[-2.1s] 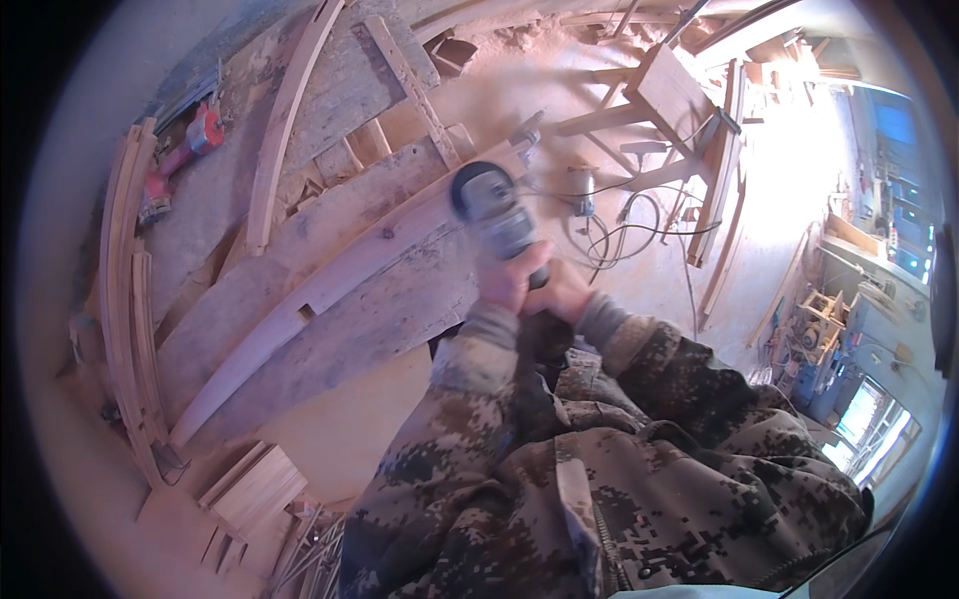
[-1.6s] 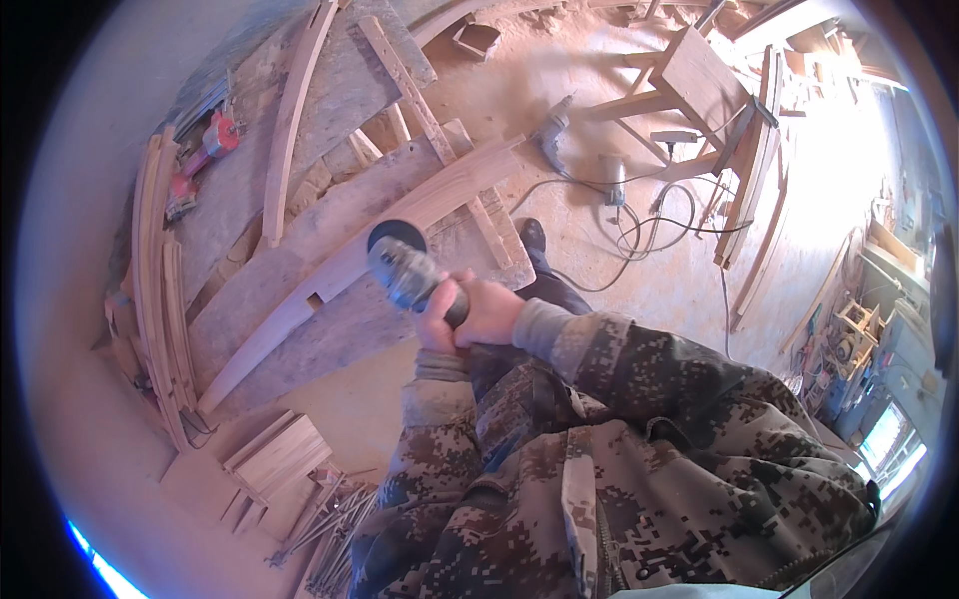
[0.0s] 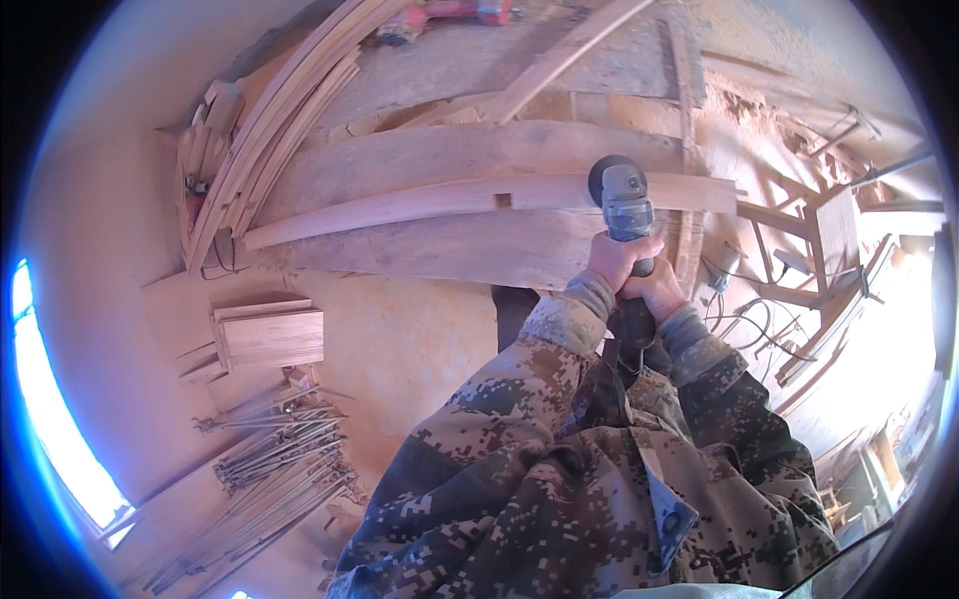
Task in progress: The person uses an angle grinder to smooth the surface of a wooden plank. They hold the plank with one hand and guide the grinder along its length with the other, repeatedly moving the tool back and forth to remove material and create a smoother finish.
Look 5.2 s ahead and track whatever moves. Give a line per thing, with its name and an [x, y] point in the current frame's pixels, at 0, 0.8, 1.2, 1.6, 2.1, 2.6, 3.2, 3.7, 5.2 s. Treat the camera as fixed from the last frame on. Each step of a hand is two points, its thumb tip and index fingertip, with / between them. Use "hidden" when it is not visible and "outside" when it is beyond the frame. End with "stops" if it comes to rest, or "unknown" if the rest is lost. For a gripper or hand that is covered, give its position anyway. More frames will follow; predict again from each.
grey angle grinder: [629, 217] [349, 223] [413, 223] [307, 250] [309, 244] [461, 210] [583, 317] [525, 268] [290, 223]
long curved notched wooden plank: [487, 193] [487, 193] [487, 193] [487, 193] [487, 193] [487, 193] [552, 161] [496, 157] [529, 163]
left hand: [656, 245]/[650, 240] [364, 229]/[374, 226] [425, 239]/[431, 238] [316, 255]/[324, 250] [314, 253]/[322, 249] [398, 214]/[385, 185] [456, 171]/[471, 149] [376, 170]/[378, 158] [292, 223]/[299, 221]
right hand: [622, 290]/[620, 278] [375, 269]/[380, 254] [430, 282]/[428, 267] [323, 291]/[325, 280] [317, 288]/[332, 272] [435, 252]/[452, 240] [536, 345]/[548, 337] [490, 310]/[502, 291] [300, 260]/[309, 234]

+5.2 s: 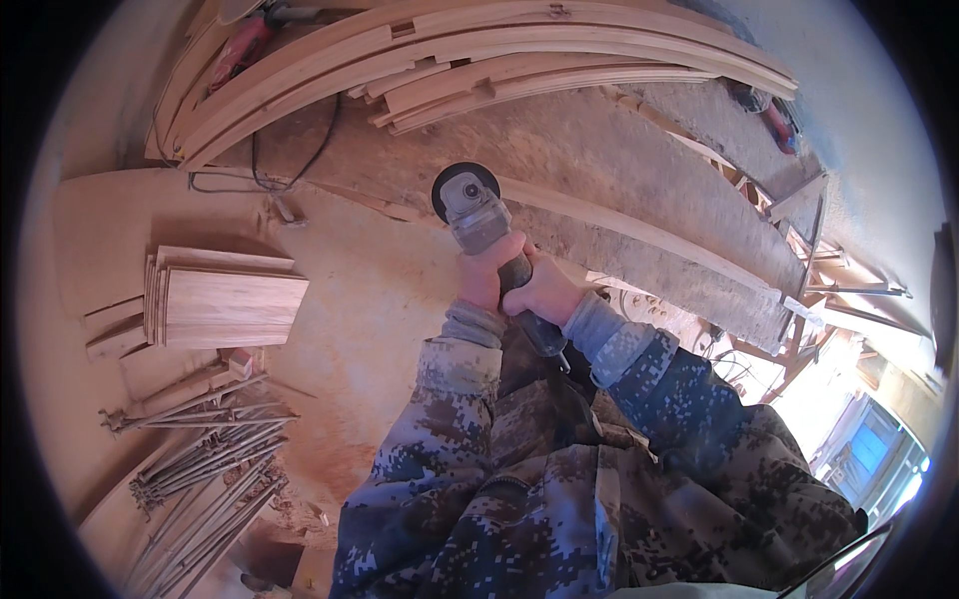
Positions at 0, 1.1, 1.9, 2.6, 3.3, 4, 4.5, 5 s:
grey angle grinder: [482, 229] [623, 275] [664, 290] [477, 222] [632, 279] [754, 342] [687, 329] [661, 297]
long curved notched wooden plank: [659, 240] [659, 240] [659, 240] [659, 240] [659, 240] [635, 231] [645, 264] [645, 265]
left hand: [516, 238]/[518, 238] [642, 292]/[636, 287] [682, 311]/[676, 309] [507, 232]/[513, 238] [652, 297]/[649, 298] [562, 208]/[565, 175] [542, 229]/[541, 206] [536, 227]/[536, 208]
right hand: [506, 307]/[500, 261] [622, 342]/[614, 312] [650, 352]/[646, 335] [503, 307]/[498, 272] [632, 346]/[625, 316] [738, 370]/[732, 344] [674, 362]/[671, 335] [653, 333]/[648, 314]

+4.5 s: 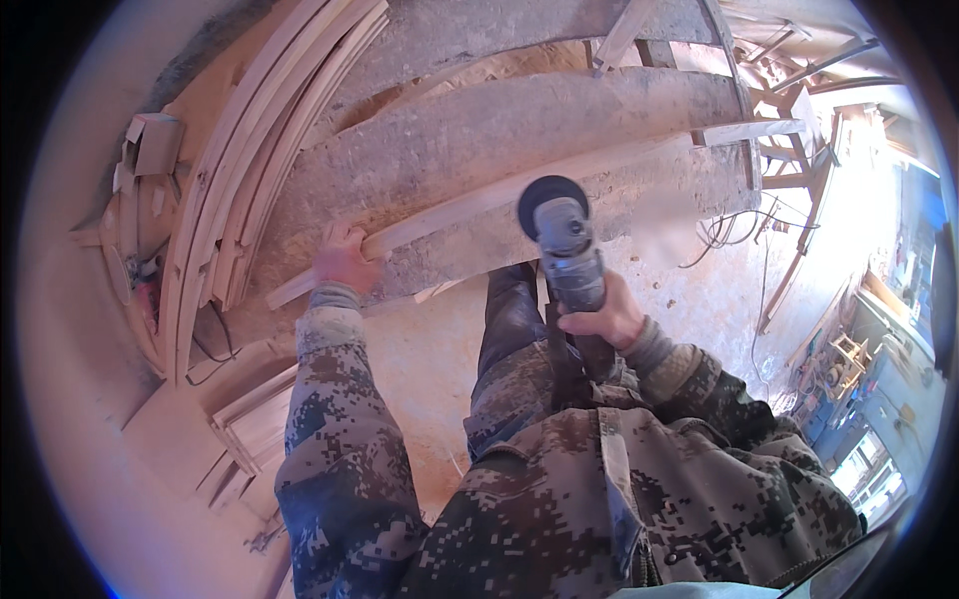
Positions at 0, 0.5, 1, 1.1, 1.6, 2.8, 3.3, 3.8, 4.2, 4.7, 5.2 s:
grey angle grinder: [572, 270] [519, 252] [493, 260] [494, 260] [665, 215] [641, 220] [647, 226] [716, 251] [694, 245] [670, 211] [672, 210]
long curved notched wooden plank: [569, 169] [571, 170] [576, 171] [574, 171] [563, 177] [574, 174] [570, 174] [554, 172] [527, 188] [509, 197] [488, 211]
left hand: [384, 254]/[367, 239] [379, 257]/[366, 244] [374, 260]/[361, 245] [373, 261]/[360, 246] [371, 262]/[352, 249] [423, 242]/[409, 228] [422, 244]/[405, 232] [423, 237]/[413, 225] [397, 268]/[389, 243] [557, 200]/[540, 185] [537, 209]/[525, 192]
right hand: [562, 325]/[558, 284] [520, 305]/[520, 275] [505, 307]/[509, 269] [505, 310]/[509, 270] [641, 253]/[645, 231] [644, 267]/[637, 237] [652, 271]/[644, 241] [703, 284]/[701, 262] [685, 288]/[680, 263] [678, 256]/[668, 227] [690, 255]/[673, 222]

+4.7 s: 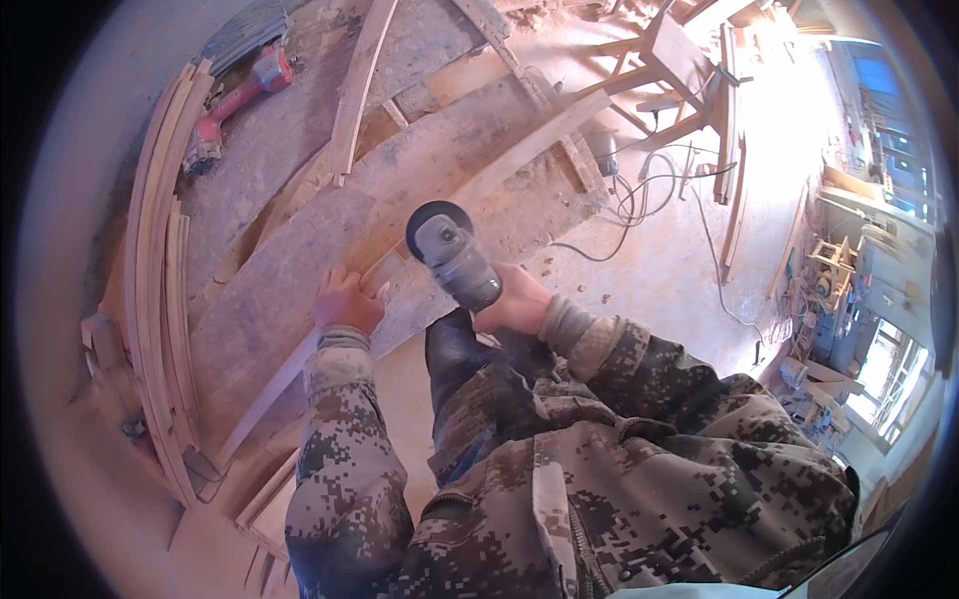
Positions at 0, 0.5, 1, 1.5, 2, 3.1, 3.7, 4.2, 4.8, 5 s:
grey angle grinder: [466, 274] [469, 272] [618, 167] [581, 185] [599, 176] [490, 249] [459, 264] [605, 155] [640, 248] [632, 251]
long curved notched wooden plank: [394, 261] [385, 272] [401, 265] [386, 276] [388, 275] [395, 276] [393, 265] [401, 238] stops
left hand: [381, 290]/[361, 284] [370, 303]/[355, 292] [362, 309]/[350, 302] [361, 311]/[348, 305] [361, 313]/[347, 306] [369, 310]/[353, 298] [374, 298]/[357, 287] [372, 288]/[348, 280] [370, 300]/[352, 257] [370, 297]/[359, 258]
right hand: [481, 321]/[475, 288] [494, 315]/[481, 278] [609, 203]/[604, 186] [583, 228]/[576, 205] [600, 220]/[592, 199] [509, 294]/[497, 258] [486, 313]/[475, 276] [592, 181]/[592, 171] [630, 271]/[626, 261] [623, 277]/[618, 267]

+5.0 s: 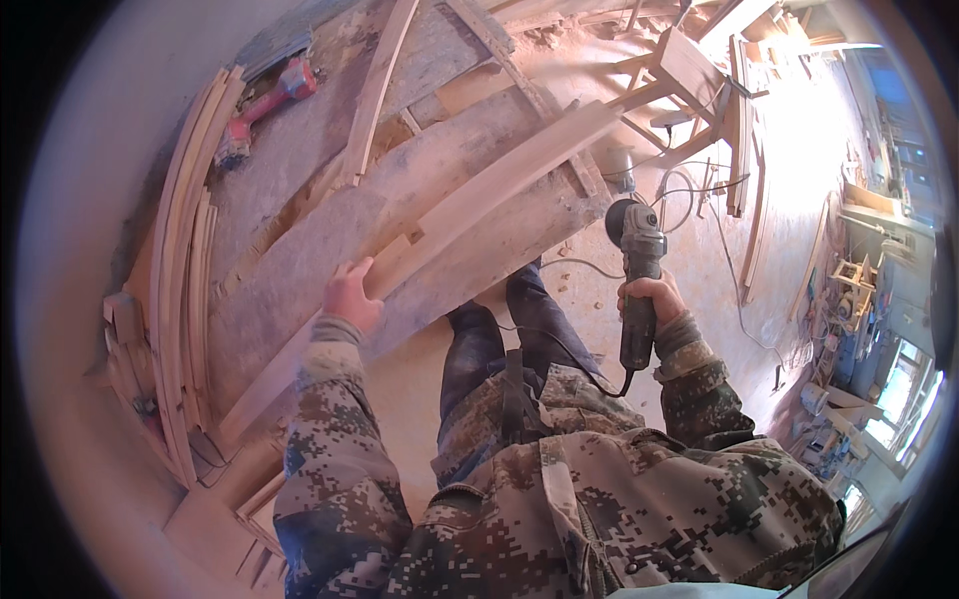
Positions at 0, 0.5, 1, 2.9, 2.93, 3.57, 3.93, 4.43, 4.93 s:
grey angle grinder: [643, 261] [586, 257] [453, 299] [240, 435] [238, 436] [237, 449] [259, 439] [303, 398] [372, 338]
long curved notched wooden plank: [418, 243] [416, 238] [403, 262] stops
left hand: [379, 300]/[371, 261] [360, 285]/[354, 274] [408, 336]/[406, 327] [241, 435]/[243, 429] [238, 437]/[240, 430] [236, 450]/[237, 442] [263, 439]/[264, 426] [320, 398]/[321, 382] [397, 348]/[396, 337]
right hand: [634, 288]/[629, 278] [582, 296]/[575, 271] [462, 346]/[457, 318] [269, 456]/[269, 443] [266, 456]/[266, 443] [262, 472]/[260, 457] [284, 465]/[282, 446] [326, 434]/[323, 412] [393, 385]/[391, 363]

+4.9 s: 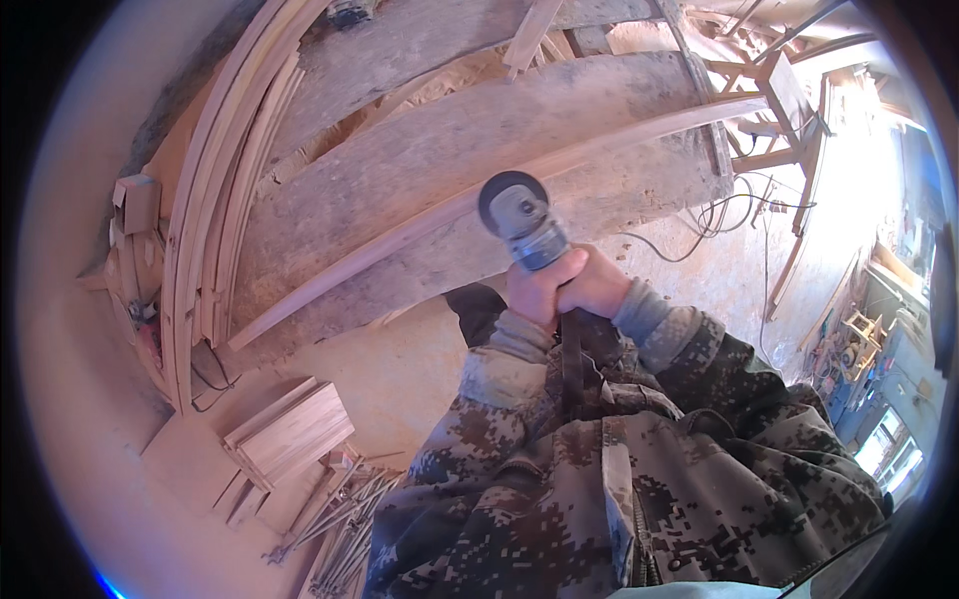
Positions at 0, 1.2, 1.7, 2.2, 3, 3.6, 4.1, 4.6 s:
grey angle grinder: [535, 241] [415, 283] [277, 341] [258, 360] [281, 361] [364, 319] [473, 284] [471, 277]
left hand: [575, 259]/[567, 246] [445, 288]/[445, 282] [285, 342]/[287, 331] [262, 362]/[264, 351] [288, 364]/[289, 353] [386, 327]/[384, 309] [416, 314]/[392, 291] [367, 276]/[350, 259]
right hand: [551, 303]/[543, 277] [450, 334]/[440, 308] [310, 376]/[311, 359] [294, 391]/[294, 377] [312, 398]/[309, 372] [393, 369]/[392, 343] [477, 338]/[474, 315] [473, 335]/[479, 307]

